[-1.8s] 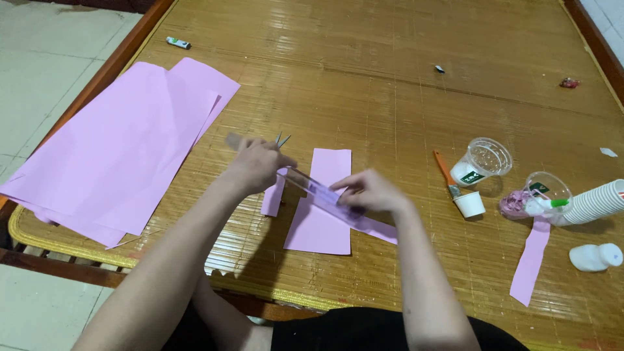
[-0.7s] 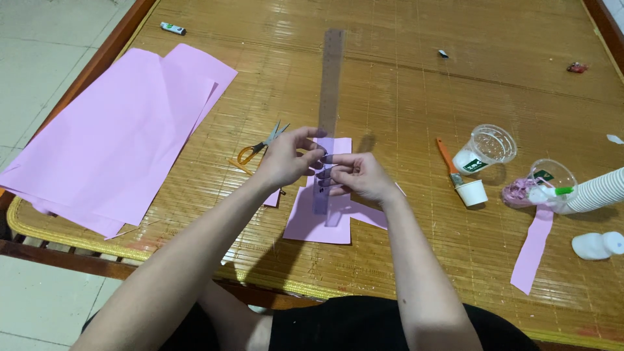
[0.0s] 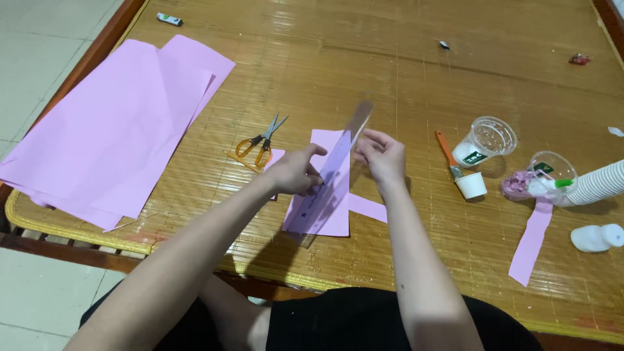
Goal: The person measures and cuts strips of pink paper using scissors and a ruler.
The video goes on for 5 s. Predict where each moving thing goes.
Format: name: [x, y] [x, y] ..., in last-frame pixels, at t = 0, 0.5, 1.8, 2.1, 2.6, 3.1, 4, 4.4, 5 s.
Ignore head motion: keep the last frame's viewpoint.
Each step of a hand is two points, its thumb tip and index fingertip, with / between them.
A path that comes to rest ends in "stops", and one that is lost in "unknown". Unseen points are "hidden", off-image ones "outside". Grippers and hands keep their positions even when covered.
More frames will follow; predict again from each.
clear purple plastic ruler: [331, 171] [323, 185] stops
left hand: [322, 183]/[327, 155] [320, 195]/[319, 168] [316, 231]/[319, 183] [315, 230]/[317, 186] [316, 230]/[318, 182] [318, 230]/[319, 179] [316, 228]/[321, 178] stops
right hand: [358, 141]/[361, 131] [347, 159]/[352, 153] [339, 172]/[345, 148] [339, 172]/[345, 147] [338, 172]/[346, 148] stops

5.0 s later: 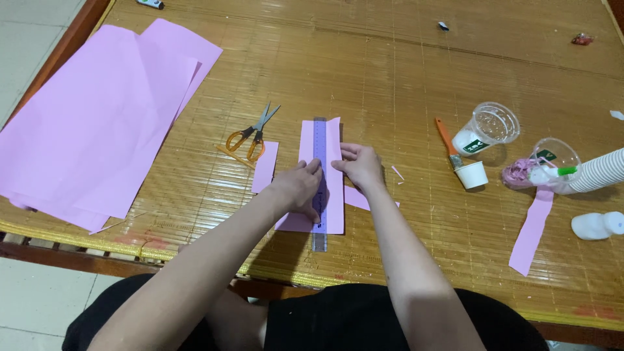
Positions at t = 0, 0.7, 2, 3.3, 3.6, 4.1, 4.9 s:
left hand: [314, 225]/[316, 170] [314, 225]/[316, 167] [306, 207]/[312, 153] [308, 207]/[317, 151] stops
right hand: [332, 165]/[338, 145] [340, 158]/[347, 143] [337, 126]/[337, 122] [337, 130]/[337, 124] [336, 136]/[340, 130] stops

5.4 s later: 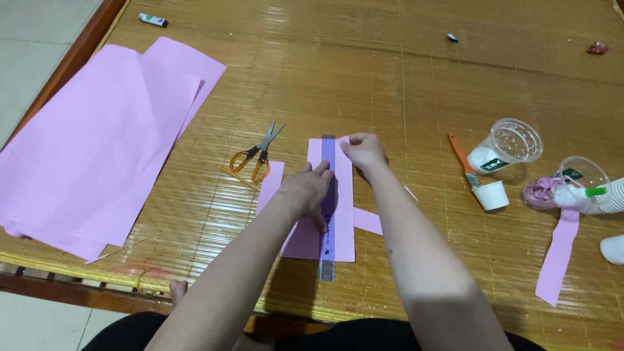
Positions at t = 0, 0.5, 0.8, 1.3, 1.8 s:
right hand: [342, 147]/[346, 146] [346, 167]/[340, 156] [349, 178]/[342, 166] [350, 171]/[353, 158] [342, 163]/[355, 147]

